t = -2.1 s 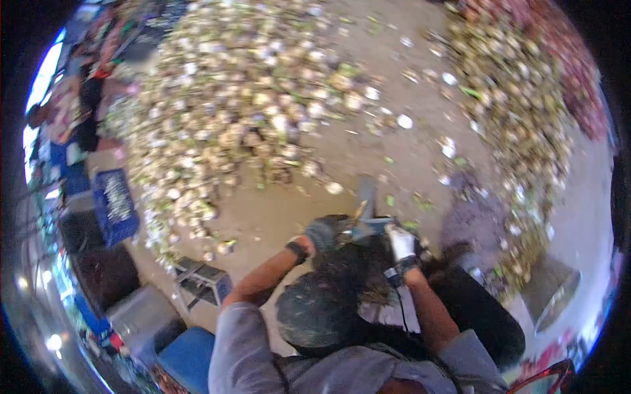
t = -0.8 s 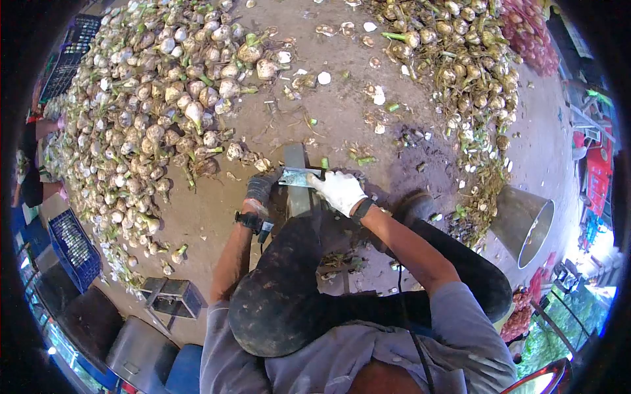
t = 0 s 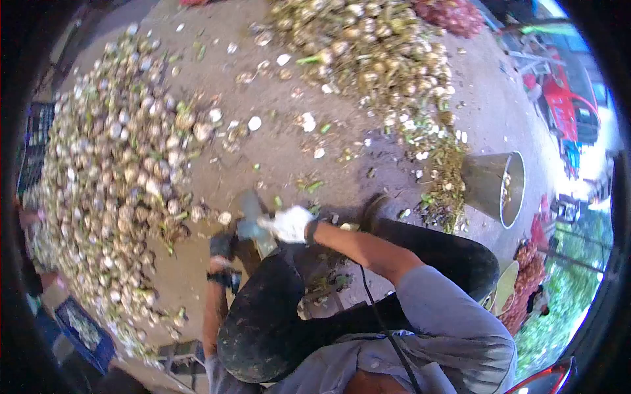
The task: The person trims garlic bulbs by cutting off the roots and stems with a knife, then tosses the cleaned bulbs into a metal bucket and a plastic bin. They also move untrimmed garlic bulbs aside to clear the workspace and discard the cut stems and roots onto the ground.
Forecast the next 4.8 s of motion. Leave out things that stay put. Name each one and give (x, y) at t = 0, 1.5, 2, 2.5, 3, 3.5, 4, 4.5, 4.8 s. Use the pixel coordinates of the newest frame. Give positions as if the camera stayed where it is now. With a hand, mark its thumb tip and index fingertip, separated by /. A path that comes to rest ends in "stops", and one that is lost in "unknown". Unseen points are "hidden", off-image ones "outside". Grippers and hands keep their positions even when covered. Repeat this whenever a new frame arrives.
wide-bladed knife: (252, 230) hidden (453, 130) (410, 129) (411, 126) (399, 130) (391, 140) (378, 139) (392, 124)
large garlic bulb: hidden hidden hidden hidden hidden (364, 139) (342, 159) (341, 165) (374, 154)
left hand: (233, 240)/(233, 231) (70, 302)/(69, 299) (278, 89)/(272, 66) (310, 0)/outside (353, 11)/(339, 0) (355, 72)/(339, 51) (367, 131)/(363, 133) (375, 152)/(368, 135) (400, 169)/(395, 132)
right hand: (275, 228)/(268, 226) (468, 223)/(470, 211) (457, 150)/(451, 146) (416, 145)/(407, 145) (417, 142)/(412, 142) (399, 147)/(393, 147) (393, 140)/(395, 138) (383, 160)/(385, 161) (387, 140)/(377, 139)

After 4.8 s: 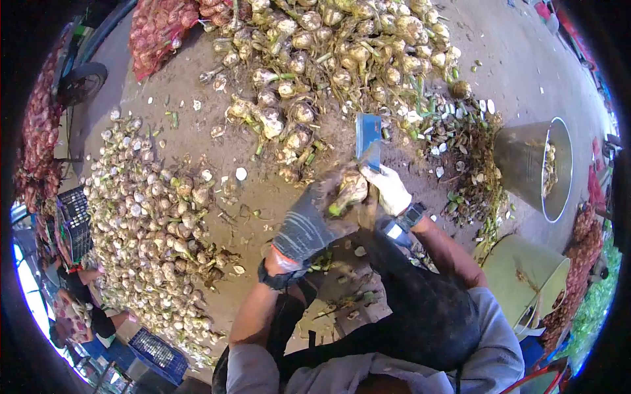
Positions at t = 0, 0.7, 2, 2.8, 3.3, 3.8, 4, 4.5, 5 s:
wide-bladed knife: (369, 141) (317, 199) (343, 170) (346, 162) (350, 175) (361, 146) (360, 149) (343, 152) (310, 165)
large garlic bulb: (350, 189) (317, 208) (278, 191) (292, 187) (280, 190) hidden hidden hidden hidden
garlic bulb: (290, 173) (290, 173) hidden (325, 182) (316, 190) hidden hidden hidden hidden
garlic bulb: (271, 125) (271, 125) (271, 125) (271, 125) (271, 125) (271, 125) (271, 125) (278, 130) (300, 159)
left hand: (359, 225)/(345, 178) (330, 214)/(325, 198) (306, 199)/(305, 183) (327, 206)/(327, 198) (321, 214)/(317, 199) (165, 177)/(158, 170) (250, 124)/(256, 100) (275, 145)/(267, 122) (314, 173)/(310, 171)
right hand: (365, 166)/(355, 165) (346, 207)/(347, 197) (356, 182)/(363, 177) (353, 177)/(359, 172) (370, 183)/(372, 178) (369, 164)/(375, 161) (365, 170)/(372, 168) (355, 173)/(363, 173) (344, 167)/(344, 161)

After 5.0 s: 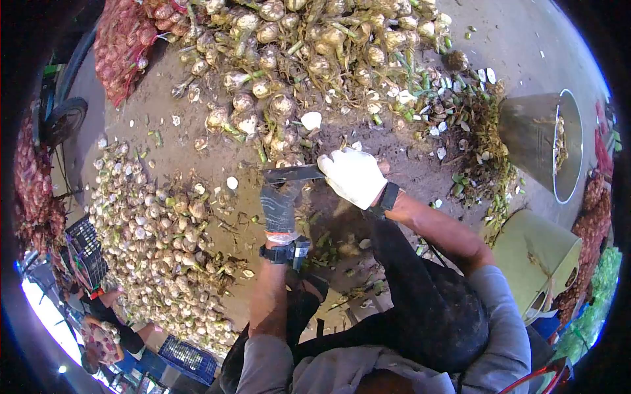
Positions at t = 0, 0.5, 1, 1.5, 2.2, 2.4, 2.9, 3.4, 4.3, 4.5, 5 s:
wide-bladed knife: (294, 174) (300, 180) (330, 151) (348, 158) (324, 152) (291, 162) (328, 156) (322, 152) (456, 157) (443, 166) (343, 170)
garlic bulb: (283, 167) (295, 177) (323, 172) (259, 187) hidden hidden hidden hidden hidden hidden hidden
garlic bulb: (282, 139) (282, 139) (282, 139) (278, 142) (271, 148) (283, 166) (296, 184) (320, 174) hidden hidden hidden
small garlic bulb: hidden hidden hidden hidden hidden hidden hidden hidden (385, 176) (384, 164) (345, 174)
left hand: (300, 180)/(296, 178) (299, 181)/(298, 174) (338, 189)/(314, 161) (250, 164)/(259, 155) (277, 164)/(269, 152) (291, 180)/(283, 161) (307, 200)/(303, 189) (339, 189)/(305, 154) (311, 190)/(307, 172) (382, 170)/(371, 150) (360, 181)/(347, 162)
right hand: (331, 171)/(329, 164) (336, 175)/(336, 169) (341, 171)/(348, 165) (359, 172)/(367, 168) (336, 160)/(343, 155) (328, 165)/(331, 161) (359, 160)/(357, 153) (344, 170)/(352, 160) (454, 184)/(459, 178) (447, 190)/(451, 186) (376, 176)/(377, 169)

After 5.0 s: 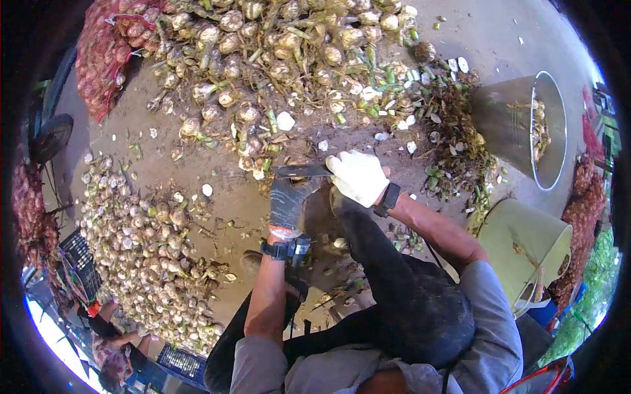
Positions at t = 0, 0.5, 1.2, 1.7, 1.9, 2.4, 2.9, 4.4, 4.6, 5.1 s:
wide-bladed knife: (302, 171) (318, 161) (291, 186) (308, 157) (313, 145) (265, 159) (303, 155) (324, 142) (315, 146) (306, 158)
small garlic bulb: (299, 175) (288, 176) (282, 191) hidden hidden hidden hidden hidden hidden hidden
garlic bulb: (247, 113) (247, 113) (247, 113) (247, 113) (245, 116) (254, 167) (270, 186) hidden hidden hidden
large garlic bulb: hidden hidden hidden hidden hidden hidden (249, 152) (249, 152) (249, 152) (258, 163)
left hand: (318, 181)/(306, 163) (303, 186)/(301, 173) (294, 198)/(291, 185) (237, 162)/(233, 158) (248, 132)/(234, 131) (268, 179)/(260, 164) (279, 201)/(274, 180) (179, 278)/(168, 264) (180, 234)/(178, 229) (273, 169)/(270, 163)
right hand: (336, 175)/(337, 168) (346, 168)/(347, 163) (314, 192)/(317, 182) (321, 173)/(331, 168) (320, 166)/(328, 161) (301, 159)/(304, 156) (326, 160)/(325, 154) (335, 161)/(344, 157) (324, 162)/(334, 159) (316, 168)/(325, 163)

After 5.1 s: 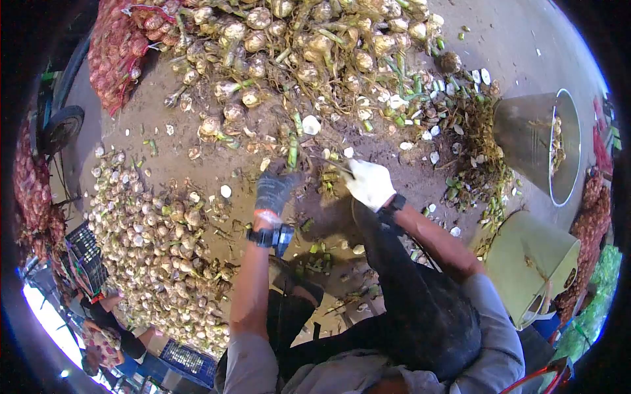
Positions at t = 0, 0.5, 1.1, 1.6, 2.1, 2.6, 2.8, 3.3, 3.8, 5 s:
wide-bladed knife: (333, 165) (344, 142) (320, 129) (334, 177) (345, 169) (341, 131) (306, 183) (356, 166) (355, 138) (328, 142)
large garlic bulb: (284, 167) (321, 180) (329, 177) (314, 189) (309, 199) (289, 185) (298, 186) (284, 178) hidden hidden
large garlic bulb: hidden hidden hidden (251, 98) (251, 98) (251, 98) (251, 98) (251, 98) (259, 88) (311, 187)
garlic bulb: hidden hidden hidden (233, 111) (233, 111) (233, 111) (233, 111) (233, 111) (237, 101) (328, 166)
left hand: (299, 174)/(295, 167) (325, 191)/(314, 164) (324, 206)/(316, 186) (332, 204)/(315, 183) (326, 211)/(319, 191) (303, 198)/(299, 185) (317, 193)/(311, 180) (299, 190)/(295, 178) (258, 93)/(264, 89) (317, 189)/(312, 177)
right hand: (344, 176)/(352, 171) (345, 171)/(342, 180) (332, 158)/(337, 151) (338, 181)/(346, 174) (366, 177)/(367, 171) (350, 153)/(357, 148) (341, 183)/(341, 175) (363, 171)/(367, 165) (357, 158)/(362, 152) (341, 165)/(347, 159)

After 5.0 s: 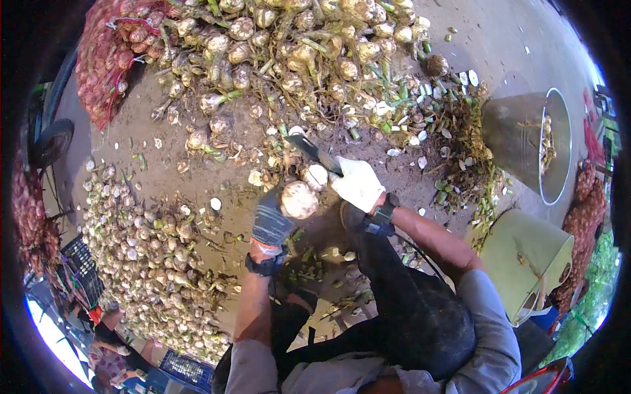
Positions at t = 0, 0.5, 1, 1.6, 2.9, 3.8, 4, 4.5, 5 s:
wide-bladed knife: (314, 154) (316, 179) (285, 187) (309, 173) (294, 200) (318, 166) (324, 162) (270, 196) (310, 157)
large garlic bulb: (299, 200) (253, 202) (125, 324) hidden hidden hidden hidden hidden hidden
green-stemmed garlic bulb: (197, 141) (197, 141) (197, 141) (200, 134) (296, 210) hidden hidden hidden hidden
garlic bulb: (220, 125) (220, 125) (220, 125) (220, 125) (220, 125) (228, 125) (237, 132) (270, 182) (238, 148)
left hand: (305, 201)/(299, 190) (287, 218)/(291, 207) (139, 323)/(140, 318) (217, 148)/(204, 146) (286, 208)/(289, 192) (229, 132)/(213, 122) (249, 137)/(234, 129) (283, 201)/(276, 186) (239, 150)/(226, 137)
right hand: (328, 177)/(334, 170) (315, 188)/(320, 177) (298, 202)/(302, 192) (317, 194)/(319, 182) (315, 208)/(313, 195) (328, 186)/(335, 178) (333, 180)/(339, 172) (307, 187)/(307, 182) (326, 174)/(335, 169)

